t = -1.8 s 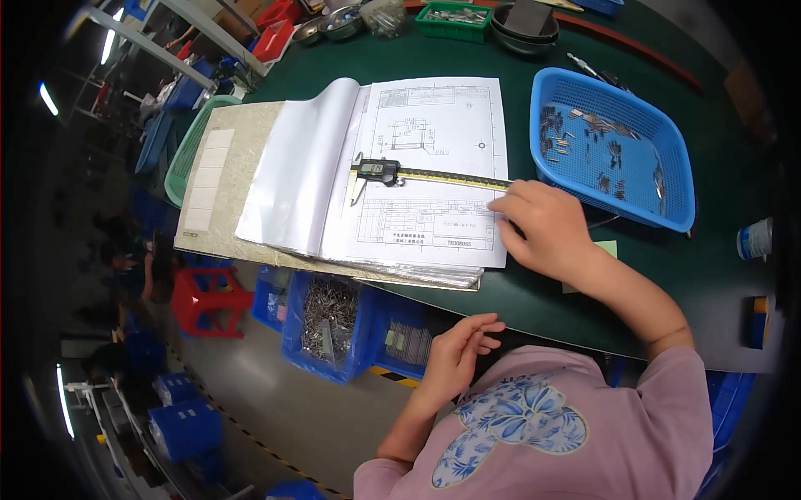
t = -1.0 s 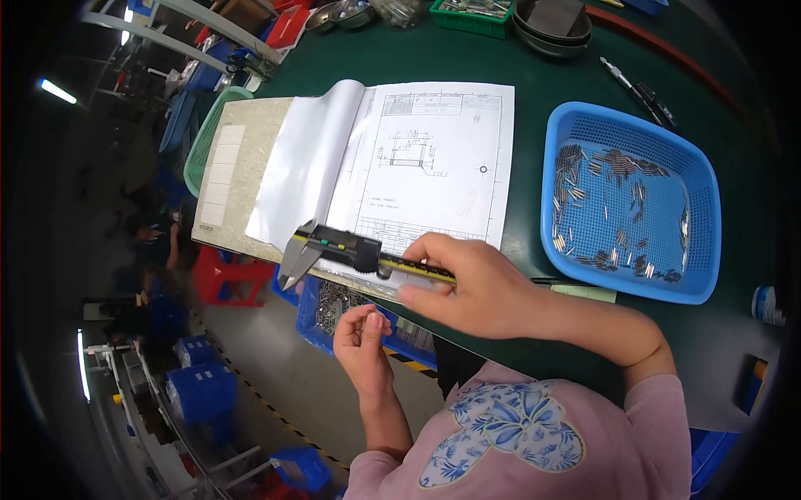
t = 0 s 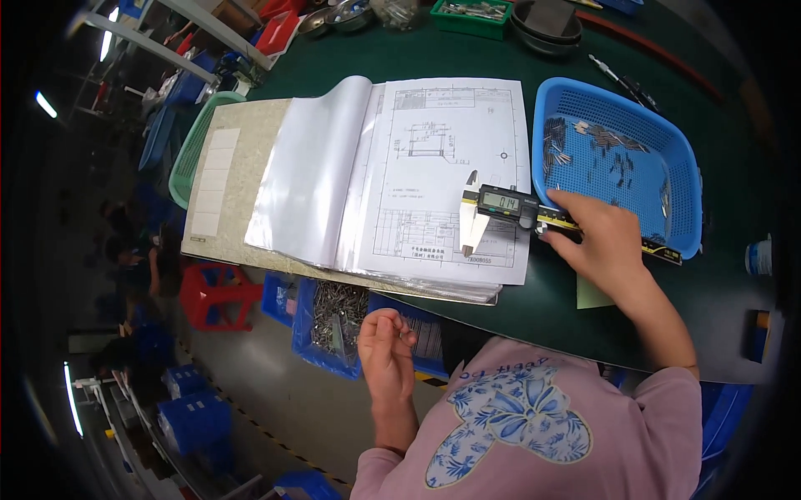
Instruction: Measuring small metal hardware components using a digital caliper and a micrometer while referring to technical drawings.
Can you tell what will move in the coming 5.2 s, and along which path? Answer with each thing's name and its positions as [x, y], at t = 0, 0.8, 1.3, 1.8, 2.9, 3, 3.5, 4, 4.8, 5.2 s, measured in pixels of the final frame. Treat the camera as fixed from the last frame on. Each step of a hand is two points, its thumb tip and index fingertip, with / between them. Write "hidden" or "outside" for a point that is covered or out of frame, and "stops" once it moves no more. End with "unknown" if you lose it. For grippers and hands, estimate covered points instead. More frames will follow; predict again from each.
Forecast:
digital caliper: [538, 212] [578, 274] [570, 279] [575, 291] [599, 240] [600, 239] [598, 237] [598, 236] [595, 240] [590, 238]
small metal pin: hidden hidden [478, 261] [482, 264] hidden hidden [429, 238] [426, 238] [421, 236] [419, 235]
left hand: [380, 319]/[389, 313] [442, 280]/[459, 266] [453, 266]/[478, 251] [463, 270]/[484, 248] [436, 248]/[431, 228] [435, 248]/[429, 228] [428, 243]/[432, 229] [424, 244]/[431, 230] [414, 240]/[426, 233] [411, 239]/[425, 233]
right hand: [552, 233]/[559, 203] [577, 294]/[604, 261] [567, 306]/[597, 263] [571, 314]/[603, 277] [600, 270]/[633, 246] [599, 269]/[632, 245] [599, 266]/[632, 244] [598, 263]/[632, 243] stops

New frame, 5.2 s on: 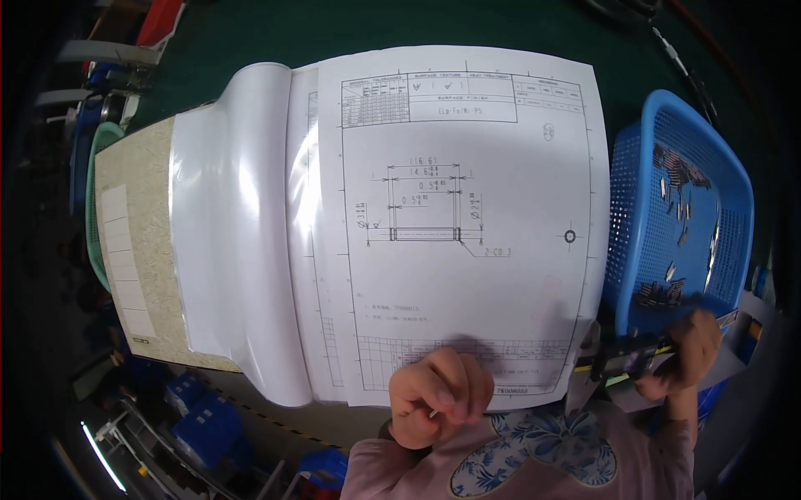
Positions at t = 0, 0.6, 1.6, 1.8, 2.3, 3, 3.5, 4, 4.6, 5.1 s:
digital caliper: [646, 355] [646, 338] [655, 416] [653, 432] [659, 433] [658, 412] [660, 410] [652, 408] [636, 411] [629, 411]
small metal pin: [433, 414] [456, 387] [544, 420] [556, 445] [556, 468] [562, 460] [563, 459] [556, 453] [527, 437] [524, 429]
left hand: [422, 420]/[442, 410] [421, 396]/[450, 374] [512, 435]/[542, 412] [526, 455]/[557, 441] [519, 477]/[553, 467] [528, 469]/[565, 455] [529, 468]/[567, 453] [522, 462]/[557, 450] [499, 445]/[526, 434] [495, 436]/[524, 423]
right hand: [636, 369]/[676, 335] [636, 353]/[673, 330] [635, 431]/[685, 408] [635, 442]/[678, 427] [630, 451]/[697, 416] [633, 430]/[692, 396] [637, 425]/[690, 396] [634, 425]/[685, 397] [640, 420]/[670, 400] [635, 421]/[663, 402]

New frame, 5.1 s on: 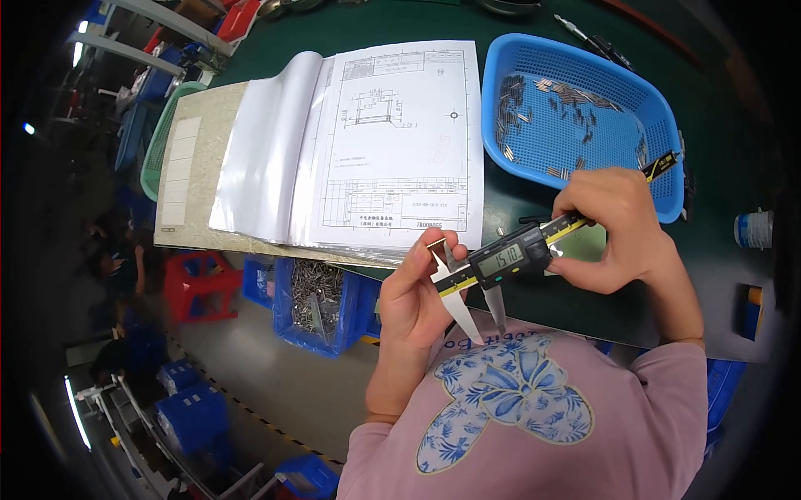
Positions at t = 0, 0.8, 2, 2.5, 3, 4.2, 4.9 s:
digital caliper: [544, 237] [578, 302] [631, 254] [629, 240] [601, 254] [602, 206] [578, 206]
small metal pin: [436, 244] [503, 271] hidden hidden hidden hidden hidden
left hand: [411, 250]/[431, 230] [478, 267]/[503, 259] [541, 103]/[541, 98] [576, 128]/[584, 129] [592, 227]/[596, 210] [481, 229]/[473, 218] [481, 240]/[480, 229]
right hand: [564, 259]/[579, 222] [580, 321]/[602, 295] [615, 267]/[644, 245] [612, 258]/[644, 231] [601, 240]/[612, 210] [587, 233]/[622, 205] [578, 223]/[597, 187]

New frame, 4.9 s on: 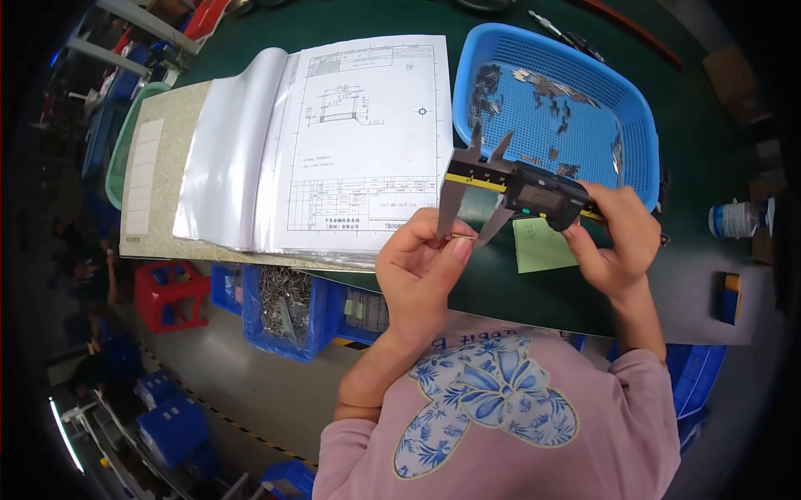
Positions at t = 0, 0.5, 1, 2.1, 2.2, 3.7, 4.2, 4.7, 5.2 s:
digital caliper: [566, 205] [553, 208] [549, 203] [541, 202] [542, 203] [675, 157] [677, 171] stops
small metal pin: [462, 236] [446, 231] [441, 229] [441, 235] [442, 235] hidden hidden hidden hidden
technical drawing sheet: [365, 137] [365, 137] [365, 137] [365, 137] [365, 137] [244, 105] [192, 182] [424, 130] [519, 133]
blue plastic basket of pins: [556, 119] [556, 119] [556, 119] [556, 119] [556, 119] [556, 119] [556, 119] [592, 72] [602, 59]
left hand: [465, 243]/[463, 232] [439, 234]/[443, 221] [435, 235]/[437, 219] [433, 235]/[434, 225] [434, 235]/[435, 225] [240, 206]/[227, 199] [226, 252]/[193, 247] [418, 228]/[445, 177] [509, 231]/[515, 172]
right hand: [566, 222]/[586, 185] [548, 224]/[573, 195] [542, 220]/[573, 199] [536, 221]/[564, 198] [536, 221]/[565, 199] [674, 162]/[678, 163] [677, 157]/[679, 151] [627, 153]/[631, 147] [629, 120]/[632, 115]

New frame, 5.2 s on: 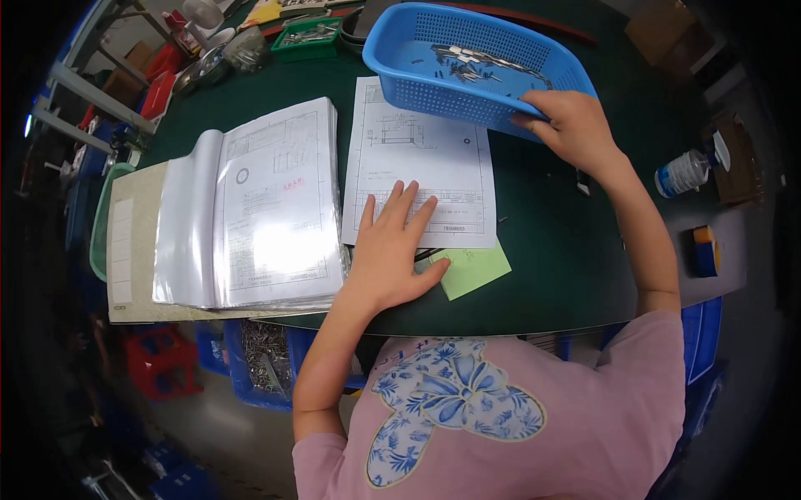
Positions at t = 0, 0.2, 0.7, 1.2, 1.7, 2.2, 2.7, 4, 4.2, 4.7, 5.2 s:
technical drawing sheet: [422, 162] [412, 174] [412, 174] [412, 174] [412, 174] [412, 174] [412, 174] [412, 174] [421, 178] [353, 170] [417, 117]
blue plastic basket of pins: [478, 70] [476, 84] [455, 112] [440, 114] [440, 114] [440, 114] [440, 114] [465, 104] [472, 110] [470, 102] [549, 91]
binder pages in clear sleeves: [278, 206] [278, 206] [283, 214] [251, 193] [257, 197] [279, 221] [279, 239] [282, 189] stops
left hand: [430, 254]/[423, 199] [346, 260]/[305, 228] [161, 305]/[182, 299] [241, 263]/[222, 250] [242, 272]/[199, 256] [242, 277]/[210, 261] [242, 294]/[186, 287] [373, 237]/[385, 207] [376, 192]/[359, 162] [282, 191]/[275, 170] [310, 129]/[325, 114]
right hand: [521, 117]/[525, 111] [504, 136]/[511, 129] [463, 188]/[459, 151] [280, 217]/[257, 178] [273, 214]/[266, 181] [312, 238]/[300, 200] [322, 241]/[320, 209] [525, 183]/[527, 147] [515, 187]/[508, 155] [520, 164]/[513, 157] [502, 97]/[467, 81]

